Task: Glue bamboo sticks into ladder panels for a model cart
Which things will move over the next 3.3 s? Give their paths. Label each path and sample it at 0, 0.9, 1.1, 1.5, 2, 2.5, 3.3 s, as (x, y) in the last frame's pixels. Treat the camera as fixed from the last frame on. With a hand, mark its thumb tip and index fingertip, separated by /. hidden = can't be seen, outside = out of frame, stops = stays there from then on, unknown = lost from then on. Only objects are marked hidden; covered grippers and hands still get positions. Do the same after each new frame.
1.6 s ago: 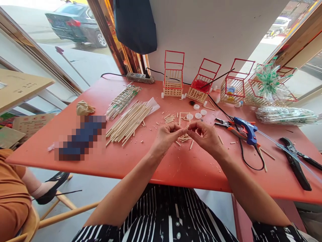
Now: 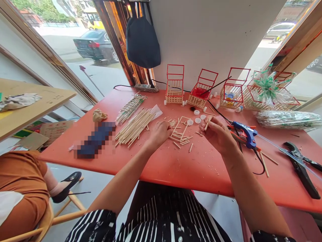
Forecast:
short bamboo stick: (208, 123) (200, 124) (201, 125) (200, 124) (198, 123) (195, 119) (193, 121)
left hand: (170, 131)/(170, 134) (170, 127)/(169, 134) (166, 127)/(170, 132) (163, 128)/(169, 131) (173, 120)/(177, 123) (181, 121)/(181, 123) (125, 127)/(123, 118)
right hand: (207, 123)/(207, 125) (200, 123)/(201, 126) (199, 123)/(201, 126) (199, 123)/(200, 125) (198, 121)/(200, 123) (194, 118)/(197, 120) (192, 119)/(195, 122)

